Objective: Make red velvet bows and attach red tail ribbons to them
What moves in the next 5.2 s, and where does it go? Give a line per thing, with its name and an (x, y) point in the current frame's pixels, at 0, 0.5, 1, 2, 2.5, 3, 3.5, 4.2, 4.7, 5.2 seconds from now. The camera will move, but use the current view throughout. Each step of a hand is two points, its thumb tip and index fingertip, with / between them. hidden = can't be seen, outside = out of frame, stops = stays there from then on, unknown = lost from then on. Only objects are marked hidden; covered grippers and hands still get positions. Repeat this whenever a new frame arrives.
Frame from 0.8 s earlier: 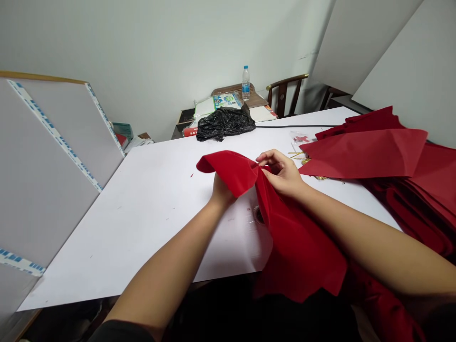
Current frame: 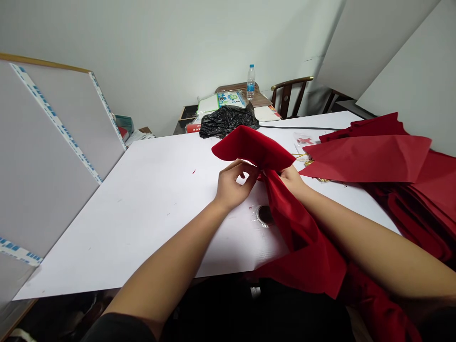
red velvet bow with tail ribbon: (275, 186) (276, 181) (275, 184) (276, 183) (276, 179) (274, 182) (271, 184) (265, 187) (270, 184) (266, 188)

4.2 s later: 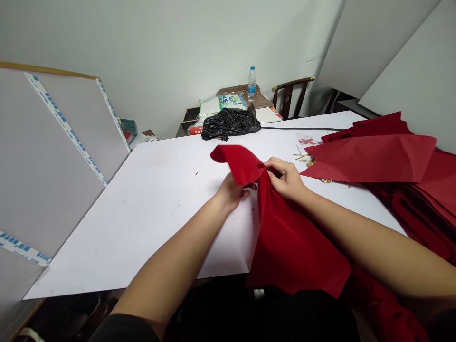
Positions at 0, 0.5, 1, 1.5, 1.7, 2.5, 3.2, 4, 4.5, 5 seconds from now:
right hand: (261, 171)/(258, 174) (257, 174)/(262, 176) (259, 173)/(257, 174) (259, 169)/(259, 170) (257, 172)/(260, 173) (260, 172)/(256, 174) (256, 177)/(258, 178) (263, 175)/(260, 178) (263, 185)/(259, 178) (258, 185)/(256, 184)

